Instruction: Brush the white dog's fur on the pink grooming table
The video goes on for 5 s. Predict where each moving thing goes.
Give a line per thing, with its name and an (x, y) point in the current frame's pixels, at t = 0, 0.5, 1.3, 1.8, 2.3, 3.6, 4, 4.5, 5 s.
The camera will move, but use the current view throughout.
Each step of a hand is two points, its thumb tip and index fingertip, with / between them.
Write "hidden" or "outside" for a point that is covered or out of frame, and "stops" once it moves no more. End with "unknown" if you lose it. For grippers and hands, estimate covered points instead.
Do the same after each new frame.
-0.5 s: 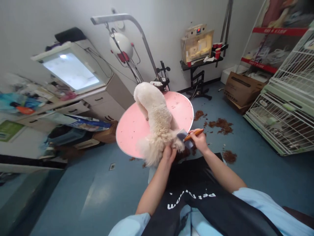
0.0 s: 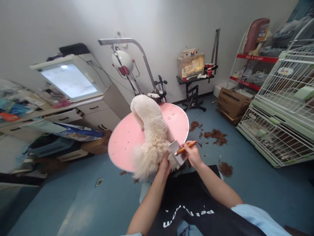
slicker brush with orange handle: (182, 149) (190, 139) (192, 140) (182, 139) (177, 197) (167, 143) (162, 154) (176, 155) (180, 154)
fluffy white dog: hidden hidden (153, 135) (149, 131) (144, 128) (150, 132) (151, 131) (152, 133) (154, 134)
right hand: (187, 140)/(190, 141) (185, 138)/(189, 140) (188, 137)/(192, 139) (182, 135)/(185, 137) (178, 202)/(175, 193) (160, 145)/(164, 142) (163, 151)/(167, 149) (172, 152)/(176, 151) unknown

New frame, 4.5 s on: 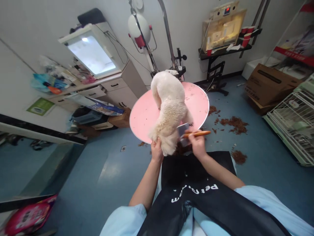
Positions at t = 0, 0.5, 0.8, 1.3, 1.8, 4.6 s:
slicker brush with orange handle: (192, 134) (197, 134) (200, 133) (190, 117) (183, 120) (189, 134)
left hand: (160, 135)/(161, 133) (169, 142)/(169, 141) (171, 140)/(172, 140) (168, 147)/(167, 153) (162, 147)/(164, 153) unknown

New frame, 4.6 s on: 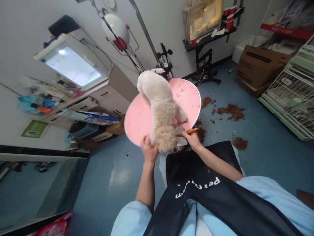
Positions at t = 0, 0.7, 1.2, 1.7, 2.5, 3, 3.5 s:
slicker brush with orange handle: (186, 133) (199, 130) (197, 119) (188, 124) (197, 165) (177, 113) (175, 122)
right hand: (186, 131)/(189, 132) (197, 128)/(200, 129) (190, 121)/(192, 123) (185, 124)/(188, 126) (194, 164)/(196, 161) (169, 124)/(172, 121) (172, 129)/(175, 126)

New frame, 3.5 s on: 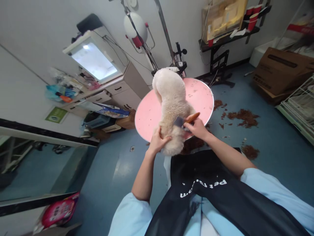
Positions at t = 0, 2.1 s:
slicker brush with orange handle: (186, 120) (206, 129)
left hand: (170, 137)/(163, 126) (188, 119)/(194, 119)
right hand: (182, 127)/(185, 124) (214, 127)/(214, 129)

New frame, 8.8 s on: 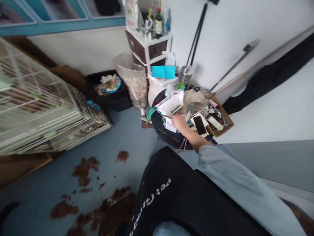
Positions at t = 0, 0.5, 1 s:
small silver metal tool: (168, 117) (152, 164) (145, 168)
right hand: (173, 120)/(173, 120) (155, 157)/(155, 157) (145, 166)/(146, 165)

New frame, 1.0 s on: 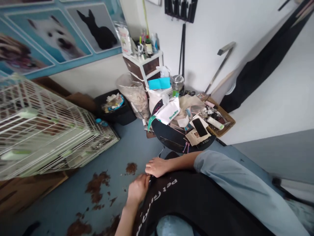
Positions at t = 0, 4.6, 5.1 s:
left hand: (147, 175)/(148, 179) outside outside
right hand: (148, 173)/(150, 173) (175, 141)/(177, 136) (128, 189)/(128, 182)

